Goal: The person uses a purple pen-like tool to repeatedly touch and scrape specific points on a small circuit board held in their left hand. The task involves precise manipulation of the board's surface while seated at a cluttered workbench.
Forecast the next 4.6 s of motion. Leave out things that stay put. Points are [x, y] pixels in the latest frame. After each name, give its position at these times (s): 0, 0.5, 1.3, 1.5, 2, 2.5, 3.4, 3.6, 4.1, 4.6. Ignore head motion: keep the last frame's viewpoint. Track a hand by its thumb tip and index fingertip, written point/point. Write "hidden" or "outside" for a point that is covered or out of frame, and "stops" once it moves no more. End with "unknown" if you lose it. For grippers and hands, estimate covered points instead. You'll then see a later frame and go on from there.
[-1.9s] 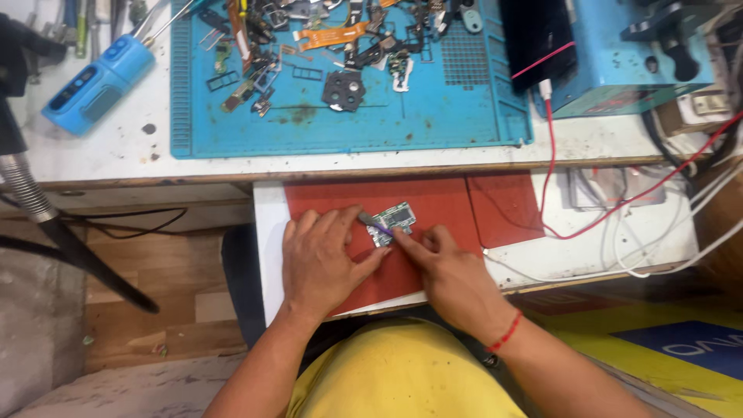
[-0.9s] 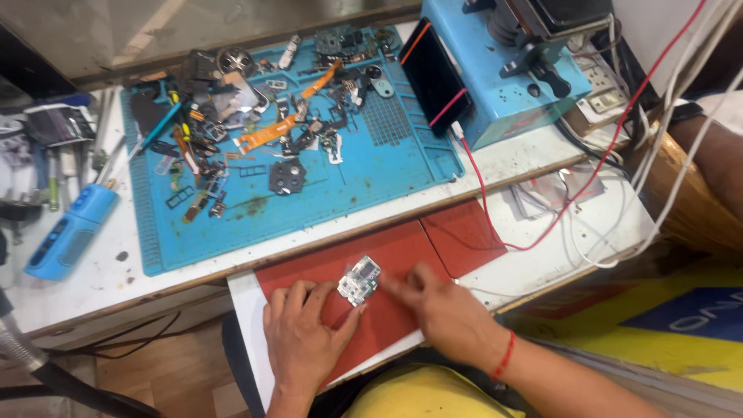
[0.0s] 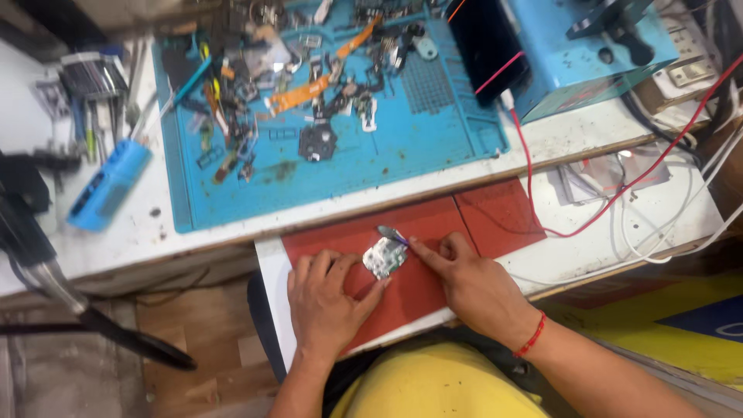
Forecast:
small green circuit board: [385, 255] [384, 255] [385, 251] [384, 252] [389, 253] [405, 248] [369, 268] [371, 271] [367, 267] [371, 265]
purple-handled brush tool: [402, 240] [400, 254] [400, 272] [394, 276] [400, 271] [397, 272] [384, 250] [392, 258] stops
left hand: [385, 284]/[360, 259] [383, 283]/[358, 259] [382, 284]/[358, 256] [381, 283]/[359, 257] [385, 286]/[359, 257] [383, 283]/[358, 246] [375, 298]/[343, 272] stops
right hand: [452, 281]/[415, 245] [452, 287]/[412, 248] [447, 293]/[412, 258] [452, 296]/[408, 260] [445, 298]/[401, 260] [457, 300]/[416, 261] [433, 288]/[394, 260] [442, 296]/[397, 264] [441, 298]/[400, 266] [434, 293]/[399, 263]

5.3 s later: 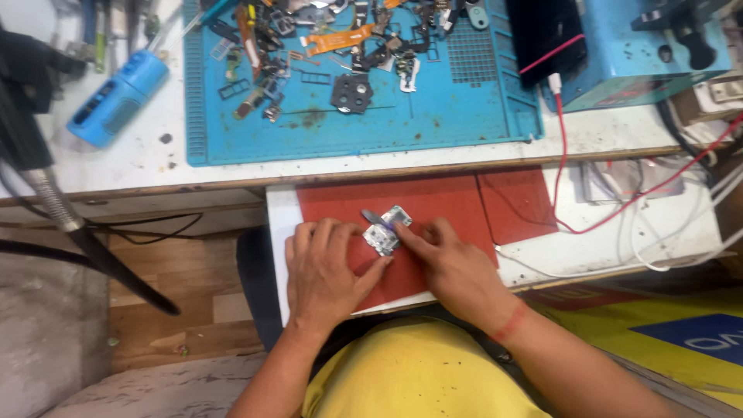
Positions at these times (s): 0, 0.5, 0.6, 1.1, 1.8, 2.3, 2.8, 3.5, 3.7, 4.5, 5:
small green circuit board: [387, 231] [392, 236] [393, 222] [390, 230] [388, 228] [391, 227] [393, 230] [391, 227] [391, 231] [403, 214] [396, 226]
purple-handled brush tool: [387, 225] [414, 220] [400, 238] [397, 241] [410, 213] [407, 231] [405, 233] [403, 232] [402, 225] [410, 213] [410, 225]
left hand: [387, 261]/[361, 231] [389, 262]/[364, 235] [389, 260]/[363, 236] [387, 260]/[360, 234] [388, 260]/[363, 236] [388, 260]/[363, 234] [390, 259]/[364, 236] [387, 261]/[364, 233] [396, 266]/[369, 234] outside/[525, 404] [397, 269]/[375, 229]
right hand: [442, 267]/[402, 230] [451, 266]/[419, 226] [451, 272]/[417, 234] [445, 266]/[411, 230] [447, 260]/[419, 223] [448, 265]/[420, 230] [450, 258]/[420, 221] [452, 264]/[414, 231] [447, 263]/[414, 232] [443, 251]/[423, 220] [449, 268]/[411, 236]

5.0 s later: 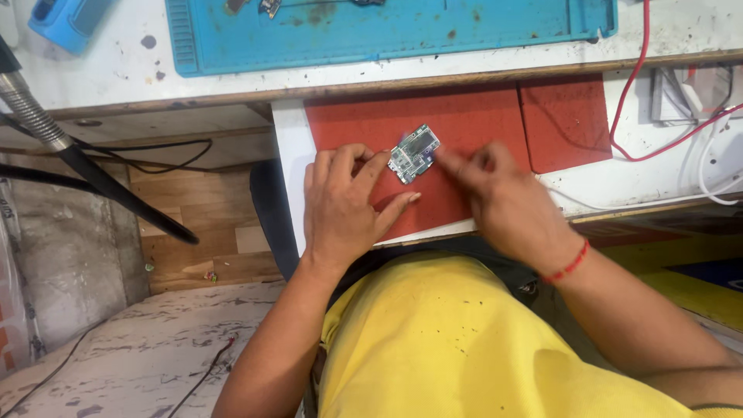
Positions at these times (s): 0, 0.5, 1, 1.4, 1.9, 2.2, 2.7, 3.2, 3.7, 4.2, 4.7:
purple-handled brush tool: [430, 152] [425, 173] [427, 172] [437, 152] [436, 147] [424, 173] [413, 179] [408, 178] [409, 171] [419, 143] [420, 148]
left hand: [414, 201]/[389, 155] [409, 192]/[381, 157] [411, 189]/[386, 165] [413, 186]/[391, 161] [409, 194]/[384, 161] [409, 191]/[384, 161] [406, 189]/[383, 159] [404, 188]/[382, 158] stops
right hand: [472, 200]/[431, 165] [477, 210]/[434, 168] [481, 206]/[441, 161] [480, 208]/[440, 164] [480, 201]/[442, 160] [482, 206]/[444, 161] [481, 205]/[431, 161] [473, 202]/[427, 163] [472, 199]/[425, 157] [467, 192]/[431, 153] [456, 181]/[432, 145]

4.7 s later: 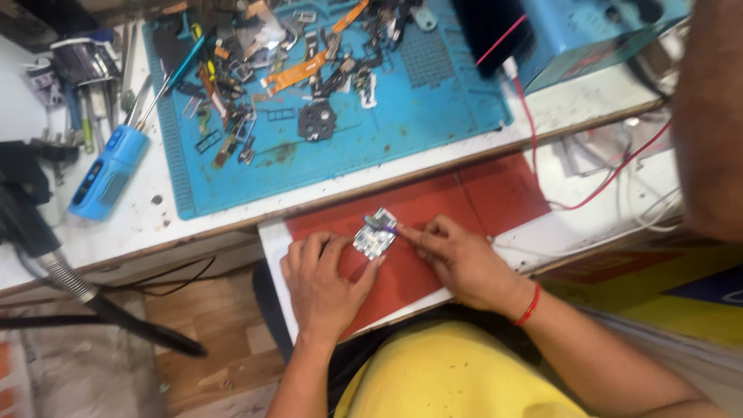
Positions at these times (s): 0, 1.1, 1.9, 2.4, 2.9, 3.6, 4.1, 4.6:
purple-handled brush tool: [388, 229] [392, 235] [380, 246] [377, 253] [382, 254] [374, 237] [390, 209] [383, 214]
right hand: [425, 252]/[398, 224] [434, 262]/[398, 227] [437, 264]/[394, 233] [437, 269]/[391, 242] [433, 271]/[382, 240] [429, 259]/[388, 228] [432, 249]/[396, 216] [424, 248]/[389, 221]

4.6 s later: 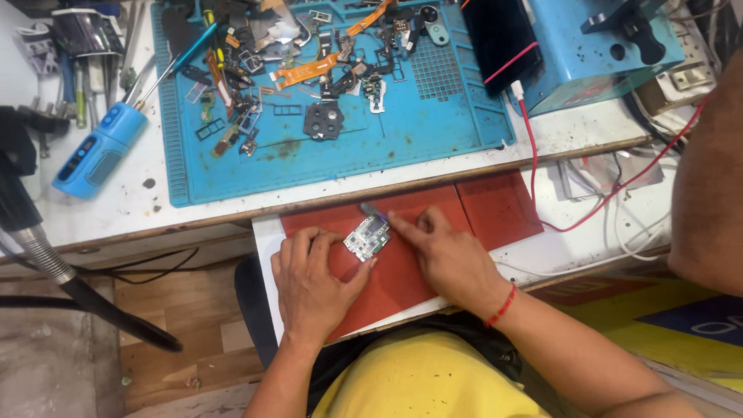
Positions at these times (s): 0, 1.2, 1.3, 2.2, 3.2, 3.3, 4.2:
purple-handled brush tool: [382, 218] [384, 223] [384, 225] [387, 225] [383, 239] [397, 224] [391, 226]
left hand: [369, 266]/[341, 242] [370, 264]/[345, 241] [371, 264]/[344, 241] [372, 262]/[345, 239] [375, 257]/[351, 233] [379, 256]/[352, 231] [367, 258]/[342, 234]
right hand: [421, 254]/[388, 225] [424, 249]/[392, 221] [423, 248]/[392, 221] [424, 251]/[393, 224] [432, 266]/[393, 233] [436, 261]/[399, 225] [439, 263]/[395, 228]

